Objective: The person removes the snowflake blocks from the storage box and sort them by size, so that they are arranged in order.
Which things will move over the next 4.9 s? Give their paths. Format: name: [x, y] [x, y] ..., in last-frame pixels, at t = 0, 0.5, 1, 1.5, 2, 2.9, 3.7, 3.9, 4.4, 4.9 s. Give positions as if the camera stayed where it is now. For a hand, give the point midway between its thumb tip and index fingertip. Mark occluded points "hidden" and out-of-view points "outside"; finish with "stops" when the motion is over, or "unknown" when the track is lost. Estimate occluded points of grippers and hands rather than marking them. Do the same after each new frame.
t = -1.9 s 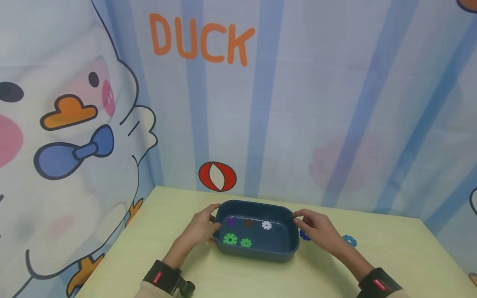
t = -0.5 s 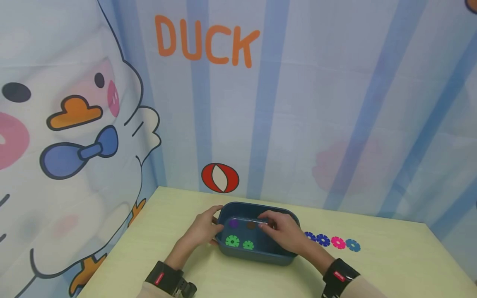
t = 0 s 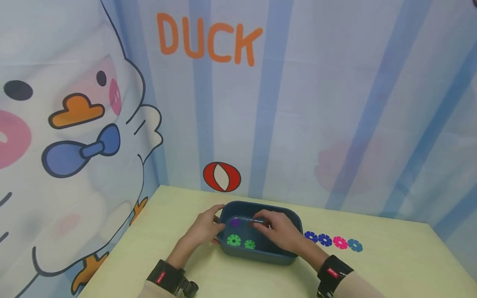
large green snowflake block: [234, 240] [234, 240] [234, 240] [233, 239] [235, 239] [260, 223] [280, 217] [285, 218] [297, 219] [312, 222]
right hand: [251, 217] [240, 221] [233, 225] [231, 230] [235, 234] [252, 218] [272, 210] [277, 211] [288, 212] [302, 215]

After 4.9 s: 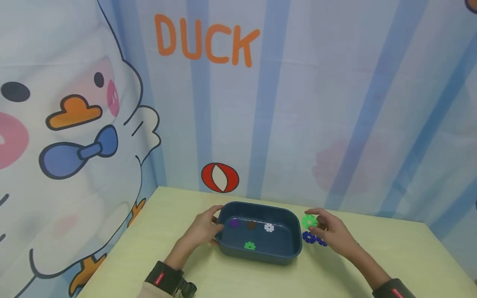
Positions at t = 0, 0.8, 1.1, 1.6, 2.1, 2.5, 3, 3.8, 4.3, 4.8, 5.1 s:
large green snowflake block: [310, 222] [337, 232] [345, 235] [356, 238] [365, 241] [368, 244] [368, 247] hidden hidden [368, 248] [368, 248]
right hand: [300, 215] [324, 223] [332, 226] [344, 229] [355, 230] [357, 233] [357, 236] [335, 221] [314, 216] [292, 214] [284, 213]

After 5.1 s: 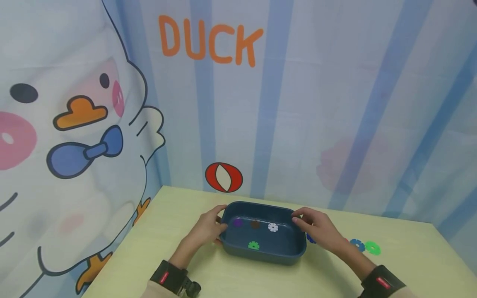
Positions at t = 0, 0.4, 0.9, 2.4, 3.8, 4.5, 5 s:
small white snowflake block: [273, 228] [273, 228] [273, 228] [273, 230] [295, 214] [316, 220] [336, 223]
right hand: [287, 212] [277, 210] [266, 215] [270, 222] [288, 208] [306, 214] [325, 216]

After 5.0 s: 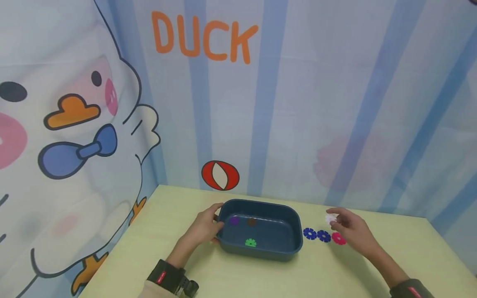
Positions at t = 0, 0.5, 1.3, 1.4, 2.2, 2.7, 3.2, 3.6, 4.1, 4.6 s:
small white snowflake block: [332, 219] [351, 225] [376, 234] [378, 235] [383, 242] [383, 245] stops
right hand: [321, 212] [338, 218] [363, 223] [365, 224] [372, 231] [371, 236] [370, 225] [346, 217] [316, 209] [288, 210]

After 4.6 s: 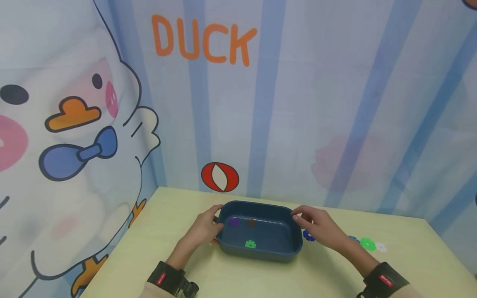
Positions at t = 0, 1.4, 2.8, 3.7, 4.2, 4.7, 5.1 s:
small green snowflake block: [250, 244] [250, 244] [267, 227] [292, 218] [311, 221] [334, 227] [357, 230]
right hand: [287, 211] [249, 236] [263, 219] [286, 212] [304, 214] [325, 218] [345, 221]

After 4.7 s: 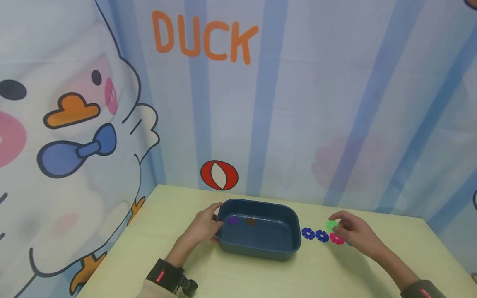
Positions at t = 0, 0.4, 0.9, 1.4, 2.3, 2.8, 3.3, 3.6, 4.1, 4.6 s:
small green snowflake block: [332, 226] [356, 229] [372, 232] [385, 238] [391, 247] stops
right hand: [323, 217] [344, 220] [360, 223] [372, 229] [378, 235] [377, 230] [339, 212] [322, 208] [298, 207] [280, 208]

